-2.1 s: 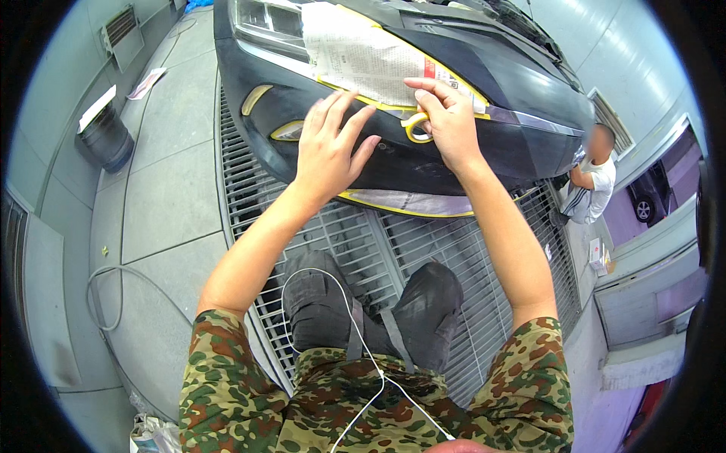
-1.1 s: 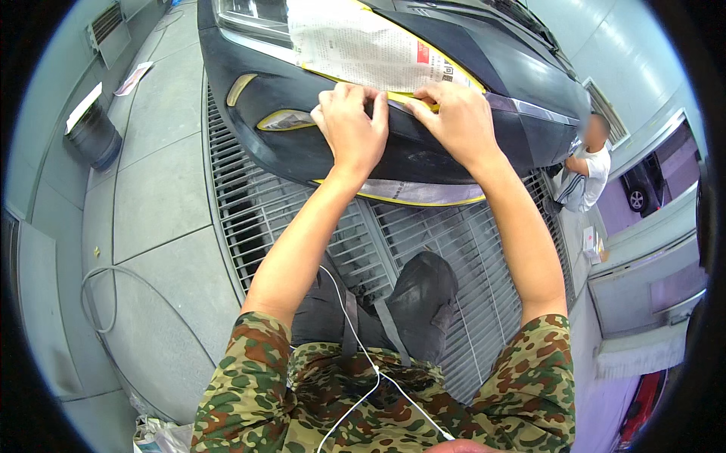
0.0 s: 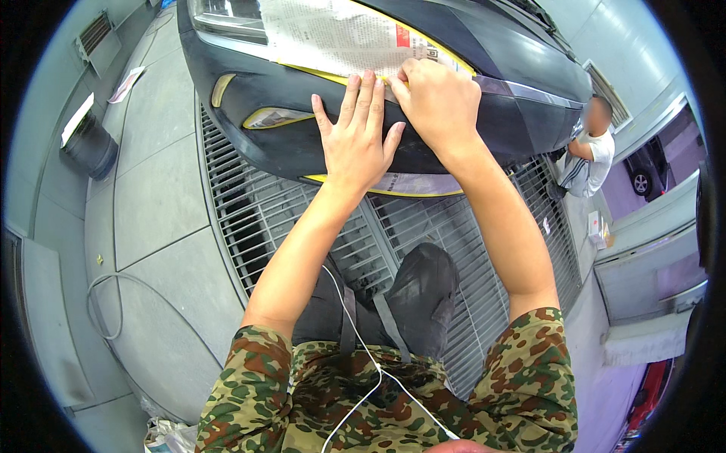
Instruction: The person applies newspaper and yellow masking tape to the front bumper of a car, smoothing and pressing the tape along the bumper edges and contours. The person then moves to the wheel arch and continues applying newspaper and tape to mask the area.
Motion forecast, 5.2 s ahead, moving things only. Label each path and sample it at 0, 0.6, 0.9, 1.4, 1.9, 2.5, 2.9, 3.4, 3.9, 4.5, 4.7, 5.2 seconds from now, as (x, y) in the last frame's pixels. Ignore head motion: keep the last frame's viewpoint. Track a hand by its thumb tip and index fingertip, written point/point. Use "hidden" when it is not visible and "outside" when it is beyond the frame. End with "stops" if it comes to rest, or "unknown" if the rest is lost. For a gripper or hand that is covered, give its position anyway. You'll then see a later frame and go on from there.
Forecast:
roll of yellow masking tape: hidden (458, 88) (451, 86) (478, 93) hidden hidden hidden (382, 110) (337, 79) (329, 70) (330, 74) hidden
left hand: (397, 125)/(377, 80) (419, 128)/(395, 78) (431, 127)/(414, 76) (450, 132)/(438, 77) (458, 131)/(455, 78) (326, 105)/(318, 63) (337, 107)/(331, 66) (331, 101)/(323, 63) (300, 73)/(292, 58) (301, 64)/(294, 67) (296, 59)/(290, 61) (294, 54)/(285, 56)
right hand: (392, 80)/(410, 79) (439, 82)/(457, 83) (434, 81)/(450, 80) (460, 83)/(473, 87) (417, 152)/(422, 143) (366, 125)/(368, 118) (361, 121)/(363, 115) (358, 104)/(357, 96) (315, 71)/(310, 47) (311, 65)/(308, 51) (317, 75)/(315, 63) (331, 75)/(320, 66)

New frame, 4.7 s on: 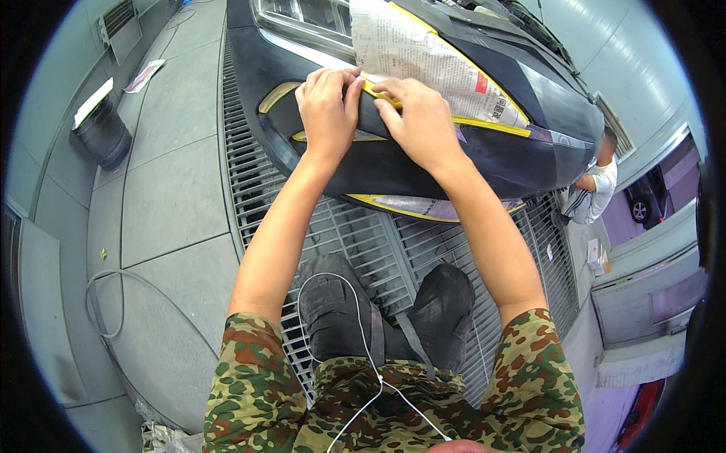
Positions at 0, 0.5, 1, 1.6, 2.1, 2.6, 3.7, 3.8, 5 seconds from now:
roll of yellow masking tape: (392, 102) hidden hidden hidden hidden hidden (464, 299) (463, 301) (443, 301)
left hand: (359, 82)/(352, 82) (356, 76)/(348, 77) (369, 107)/(365, 81) (373, 116)/(367, 82) (413, 147)/(413, 104) (424, 156)/(428, 110) (408, 147)/(409, 103) (409, 148)/(411, 104) (335, 89)/(329, 78)
right hand: (381, 101)/(379, 89) (390, 102)/(380, 92) (388, 103)/(380, 90) (436, 140)/(424, 120) (434, 134)/(426, 117) (435, 121)/(441, 121) (450, 290)/(451, 289) (450, 291)/(450, 290) (432, 297)/(433, 296)

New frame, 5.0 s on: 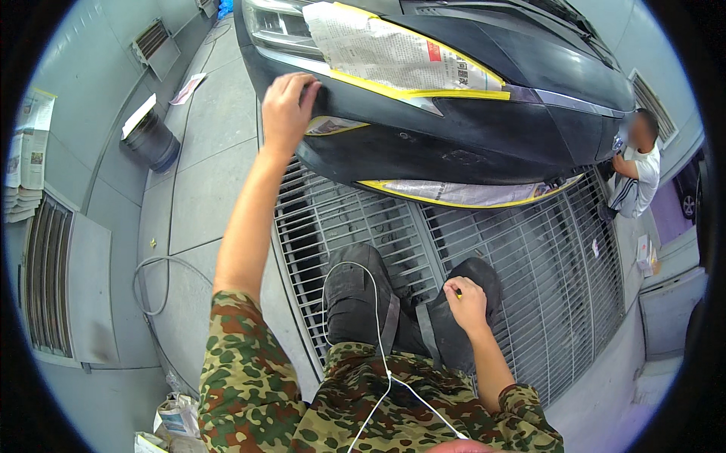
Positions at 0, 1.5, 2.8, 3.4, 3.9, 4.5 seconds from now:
roll of yellow masking tape: (458, 293) (454, 302) (462, 295) (543, 376) (519, 243) (485, 90)
left hand: (321, 86)/(314, 78) (329, 76)/(316, 68) (395, 149)/(390, 108) (330, 334)/(320, 342) (440, 222)/(424, 219) (420, 104)/(409, 103)
right hand: (447, 288)/(448, 287) (442, 296)/(443, 295) (447, 288)/(447, 285) (543, 339)/(536, 327) (519, 234)/(507, 218) (460, 89)/(444, 81)

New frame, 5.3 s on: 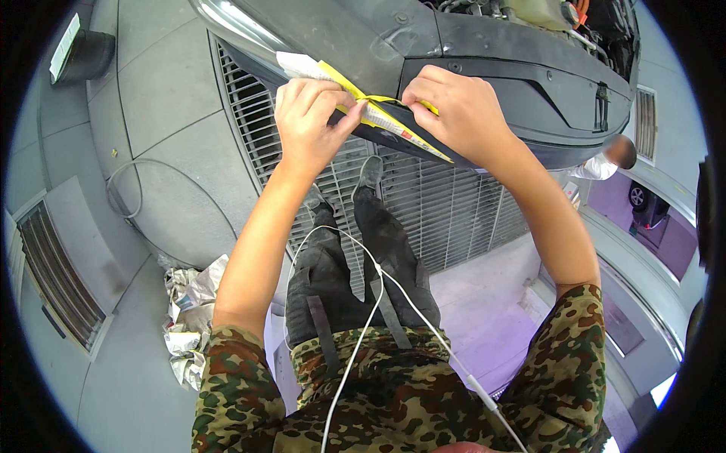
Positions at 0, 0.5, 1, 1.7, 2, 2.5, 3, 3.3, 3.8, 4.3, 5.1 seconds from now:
roll of yellow masking tape: (430, 108) (437, 113) (430, 109) hidden hidden hidden hidden hidden hidden hidden (446, 124)
left hand: (359, 104)/(346, 104) (362, 105)/(349, 107) (362, 106)/(349, 109) (361, 104)/(354, 102) (364, 104)/(353, 105) (353, 104)/(330, 97) (349, 99)/(364, 55) (352, 101)/(374, 62) (373, 92)/(431, 33) (383, 86)/(453, 47) (385, 92)/(443, 52)
right hand: (415, 105)/(415, 103) (418, 105)/(420, 107) (415, 104)/(419, 104) (418, 102)/(421, 101) (414, 100)/(419, 99) (409, 97)/(416, 95) (399, 93)/(410, 82) (400, 94)/(409, 81) (398, 93)/(406, 75) (405, 100)/(426, 88) (416, 109)/(425, 106)

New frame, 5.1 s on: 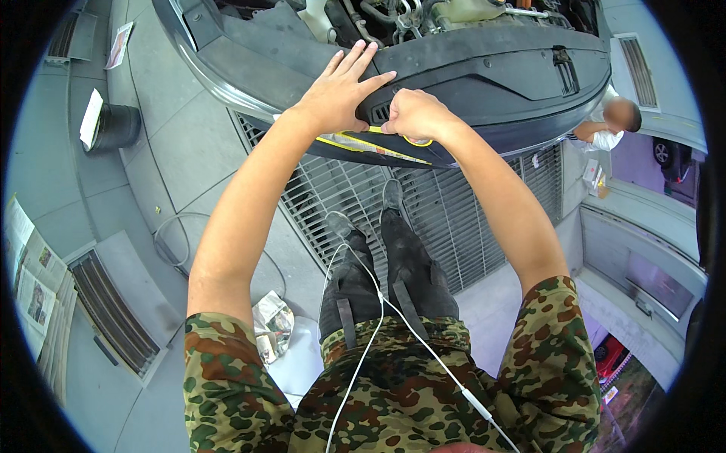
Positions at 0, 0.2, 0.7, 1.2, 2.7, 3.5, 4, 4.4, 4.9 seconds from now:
roll of yellow masking tape: (419, 138) (420, 138) hidden hidden (442, 258) (455, 239) hidden hidden hidden
left hand: (359, 125)/(395, 76) (359, 125)/(395, 76) (366, 126)/(400, 76) (372, 128)/(404, 81) (360, 135)/(398, 94) (258, 135)/(251, 138) (248, 256)/(250, 264) (235, 235)/(236, 239) (242, 238)/(241, 244)
right hand: (387, 133)/(397, 128) (389, 131)/(397, 122) (388, 131)/(399, 117) (394, 133)/(398, 125) (430, 256)/(432, 255) (442, 223)/(436, 211) (359, 132)/(374, 128) (366, 128)/(384, 121) (348, 133)/(369, 124)

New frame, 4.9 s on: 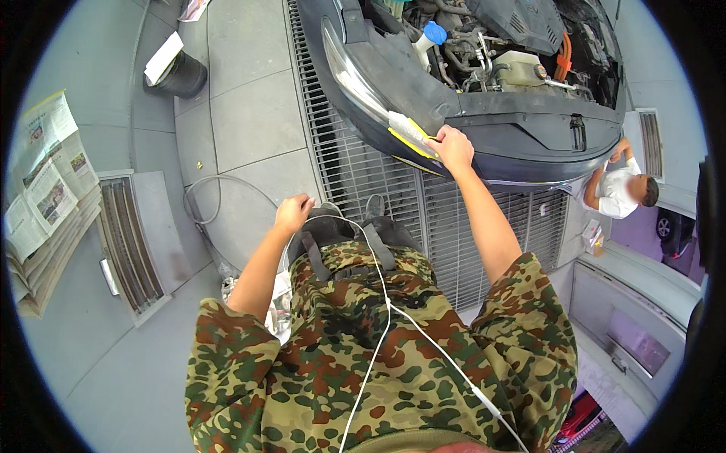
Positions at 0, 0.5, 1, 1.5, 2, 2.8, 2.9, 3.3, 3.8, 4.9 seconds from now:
roll of yellow masking tape: hidden (430, 188) (406, 234) (295, 82) (92, 88) (90, 95) (88, 97) (78, 95) (82, 55) outside
large newspaper sheet with yellow taped edge: (54, 153) (54, 153) (54, 153) (54, 153) (54, 153) (31, 191) (28, 184) (39, 141) (69, 49) outside
left hand: (313, 199)/(307, 205) (255, 210)/(256, 215) (217, 222)/(218, 222) (105, 155)/(110, 163) unknown
right hand: (426, 141)/(441, 139) (423, 165)/(429, 163) (393, 211)/(402, 209) (277, 75)/(283, 76) (81, 85)/(87, 83) (83, 90)/(86, 91) (83, 90)/(85, 91) (77, 83)/(79, 82) (76, 47)/(79, 40) outside

